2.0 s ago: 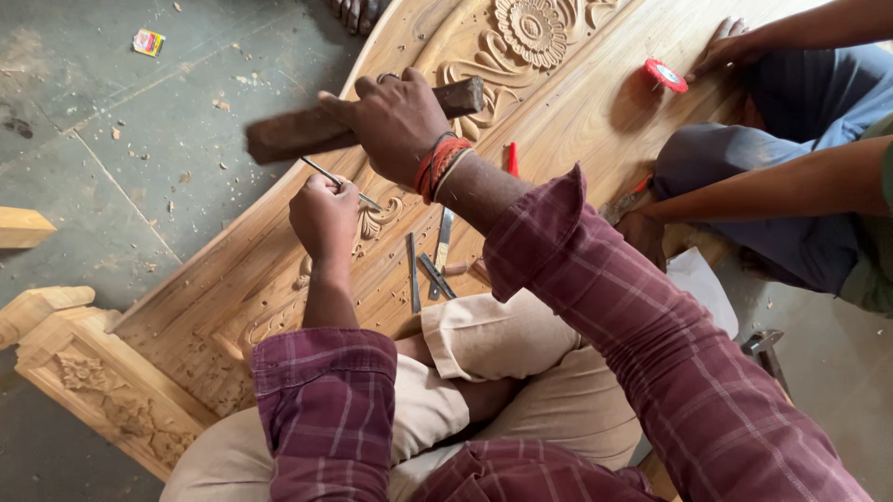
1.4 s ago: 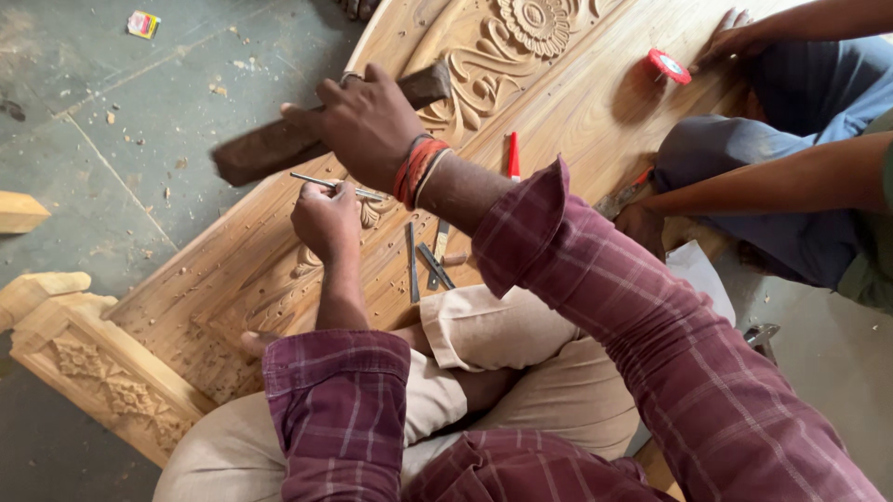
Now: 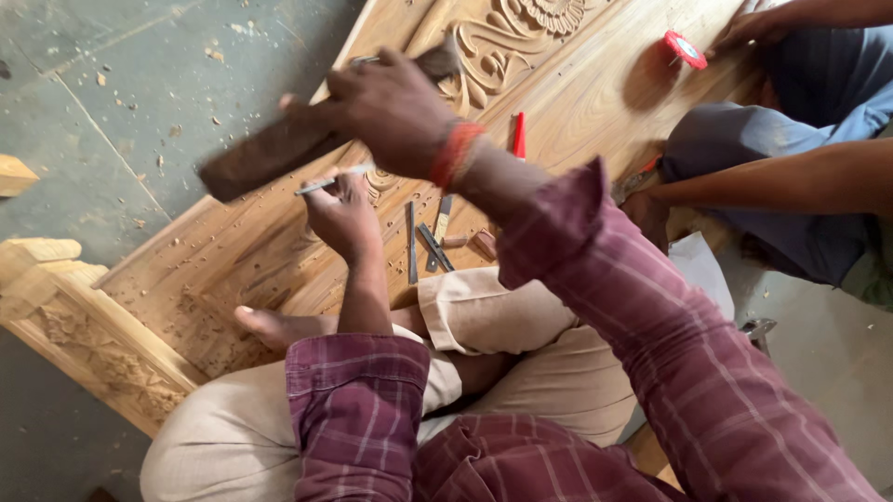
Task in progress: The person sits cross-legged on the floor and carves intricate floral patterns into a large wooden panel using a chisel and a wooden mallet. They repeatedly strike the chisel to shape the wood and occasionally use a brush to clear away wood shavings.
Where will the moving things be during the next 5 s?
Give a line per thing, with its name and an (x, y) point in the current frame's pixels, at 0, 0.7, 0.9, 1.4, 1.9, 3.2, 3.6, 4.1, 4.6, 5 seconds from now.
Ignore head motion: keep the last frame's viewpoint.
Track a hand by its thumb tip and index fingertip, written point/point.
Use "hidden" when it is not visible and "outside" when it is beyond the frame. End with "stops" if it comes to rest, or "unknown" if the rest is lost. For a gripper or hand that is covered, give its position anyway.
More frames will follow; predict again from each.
dark wooden mallet bar: (328, 123) (417, 116) (381, 115) (380, 101) (432, 96) (455, 112) (474, 115) (473, 130) (523, 155) (572, 160)
thin dark steel chisel: (332, 181) (347, 161) (346, 156) (351, 145) (365, 140) (400, 141) (412, 144) (423, 149) (406, 148) (356, 174)
left hand: (342, 171)/(336, 179) (346, 159)/(344, 154) (347, 153)/(346, 151) (352, 148)/(350, 141) (368, 140)/(366, 135) (394, 147)/(398, 131) (406, 146)/(408, 136) (409, 155)/(407, 149) (400, 153)/(395, 143) (367, 175)/(359, 171)
right hand: (357, 121)/(290, 105) (458, 189)/(462, 113) (439, 178)/(433, 102) (403, 114)/(371, 75) (436, 117)/(430, 89) (482, 160)/(486, 97) (495, 172)/(507, 111) (489, 198)/(505, 148) (516, 178)/(531, 146) (554, 166)/(560, 168)

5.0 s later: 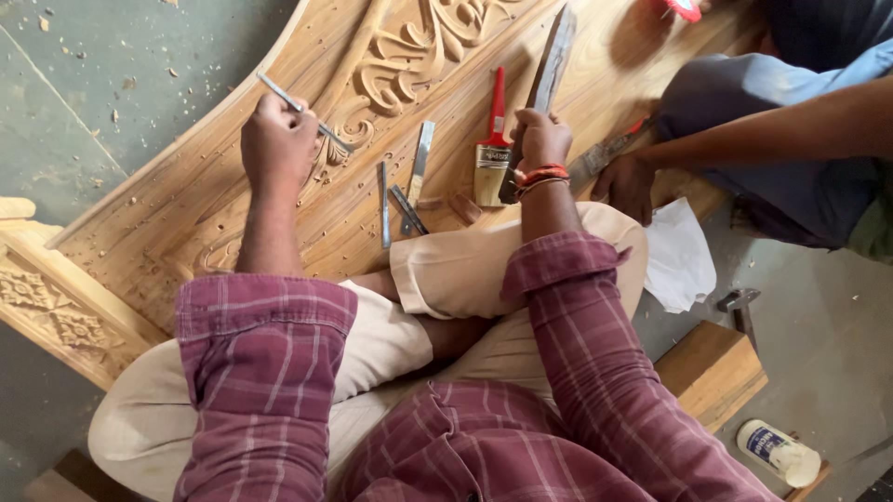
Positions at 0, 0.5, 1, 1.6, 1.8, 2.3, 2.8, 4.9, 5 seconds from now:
thin dark steel chisel: (303, 112) (350, 226) (334, 215) stops
red-handled paintbrush: (494, 144) (494, 144) (485, 135) (353, 116) (365, 106) (334, 143) (353, 111) (238, 194) (206, 217)
left hand: (312, 111)/(304, 107) (346, 223)/(339, 213) (338, 207)/(318, 211) outside outside outside outside outside outside
right hand: (521, 111)/(528, 113) (538, 115)/(552, 127) (467, 150)/(482, 142) (335, 106)/(340, 82) (340, 103)/(343, 71) (323, 137)/(333, 116) (325, 102)/(345, 84) (220, 199)/(214, 164) (188, 235)/(178, 214)

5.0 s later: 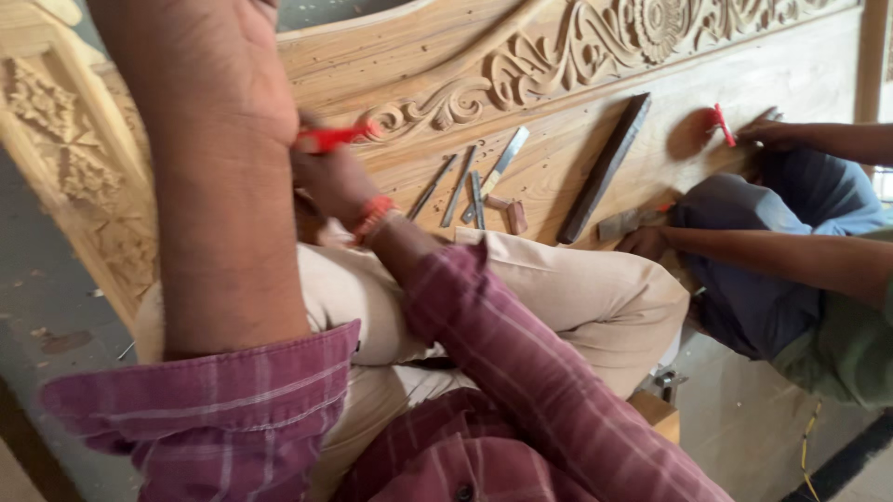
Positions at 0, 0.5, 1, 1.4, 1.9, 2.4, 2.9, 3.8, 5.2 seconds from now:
red-handled paintbrush: (314, 139) (301, 149) (560, 86) (313, 146) (526, 84) (419, 101) (587, 119) (594, 216) (594, 216)
small folded piece of sandpaper: (495, 202) (495, 202) (495, 202) (495, 202) (495, 202) (495, 202) (495, 202) (470, 157) (492, 100)
left hand: outside outside outside outside outside outside outside (488, 162)/(482, 149) (502, 107)/(497, 103)
right hand: (284, 147)/(278, 120) (271, 158)/(260, 131) (545, 80)/(553, 54) (292, 163)/(284, 122) (495, 69)/(499, 55) (371, 101)/(401, 80) (551, 134)/(559, 114) (570, 173)/(580, 155) (595, 176)/(601, 151)

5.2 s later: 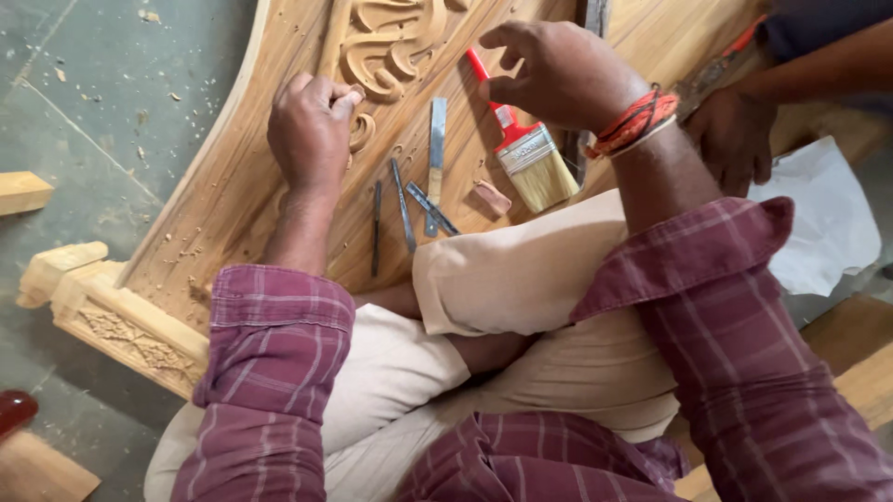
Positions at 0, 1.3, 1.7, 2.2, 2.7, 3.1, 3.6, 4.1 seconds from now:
small folded piece of sandpaper: (356, 93) (333, 147) (328, 135) (325, 129) (348, 156) (364, 114) (361, 136) (359, 116)
left hand: (350, 105)/(337, 110) (329, 132)/(321, 138) (332, 140)/(327, 138) (325, 121)/(324, 114) (334, 147)/(336, 147) (366, 126)/(359, 127) (366, 145)/(353, 153) (360, 127)/(352, 136)
right hand: (486, 92)/(487, 42) (489, 105)/(488, 53) (488, 103)/(481, 50) (494, 101)/(491, 51) (484, 106)/(480, 55) (485, 102)/(486, 53) (482, 102)/(484, 52) (485, 104)/(492, 66)

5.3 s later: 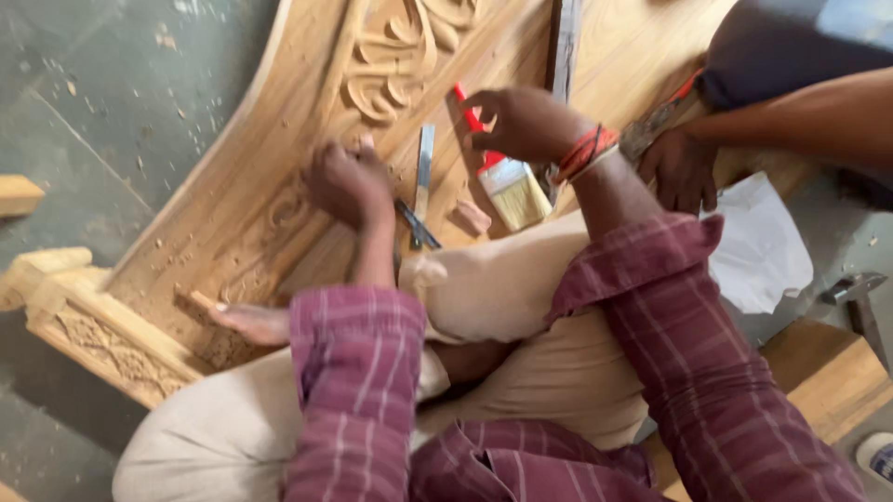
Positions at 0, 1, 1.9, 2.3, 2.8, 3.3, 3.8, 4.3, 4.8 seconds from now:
small folded piece of sandpaper: (366, 142) (331, 246) (330, 156) (346, 158) (336, 160) (359, 139) (361, 134) (402, 107) (375, 140)
left hand: (365, 133)/(357, 149) (338, 238)/(319, 224) (195, 165)/(170, 160) (202, 166)/(176, 158) (206, 168)/(180, 165) (201, 166)/(189, 175) (181, 177)/(166, 180) (203, 177)/(183, 172) (207, 172)/(190, 166)
right hand: (472, 142)/(465, 104) (358, 249)/(355, 233) (349, 153)/(355, 150) (362, 154)/(365, 155) (357, 143)/(364, 148) (372, 134)/(371, 140) (371, 134)/(370, 138) (414, 94)/(417, 100) (387, 118)/(389, 119)

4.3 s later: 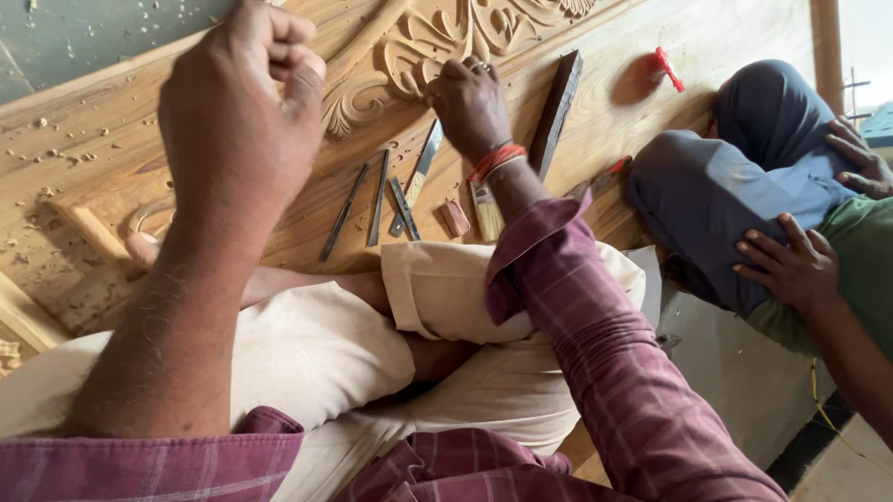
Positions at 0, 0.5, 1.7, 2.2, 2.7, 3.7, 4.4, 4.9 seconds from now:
short flat steel chisel: (405, 209) (405, 209) (405, 209) (405, 209) (402, 198) (433, 53) (437, 40) (402, 36)
long flat steel blade with taped grip: (417, 177) (417, 177) (417, 177) (417, 177) (444, 167) (417, 172) stops
small folded piece of sandpaper: (430, 92) (389, 108) hidden hidden (488, 154) hidden hidden hidden
left hand: (306, 54)/(295, 34) (319, 51)/(308, 32) (331, 99)/(316, 92) (322, 127)/(309, 118) (332, 131)/(313, 123) (340, 113)/(313, 108) (338, 110)/(314, 101) (344, 117)/(312, 104)
right hand: (433, 86)/(430, 92) (398, 92)/(397, 94) (477, 118)/(483, 129) (433, 137)/(458, 157) (409, 189)/(427, 189) (446, 73)/(446, 49) (452, 39)/(450, 50) (407, 46)/(410, 38)

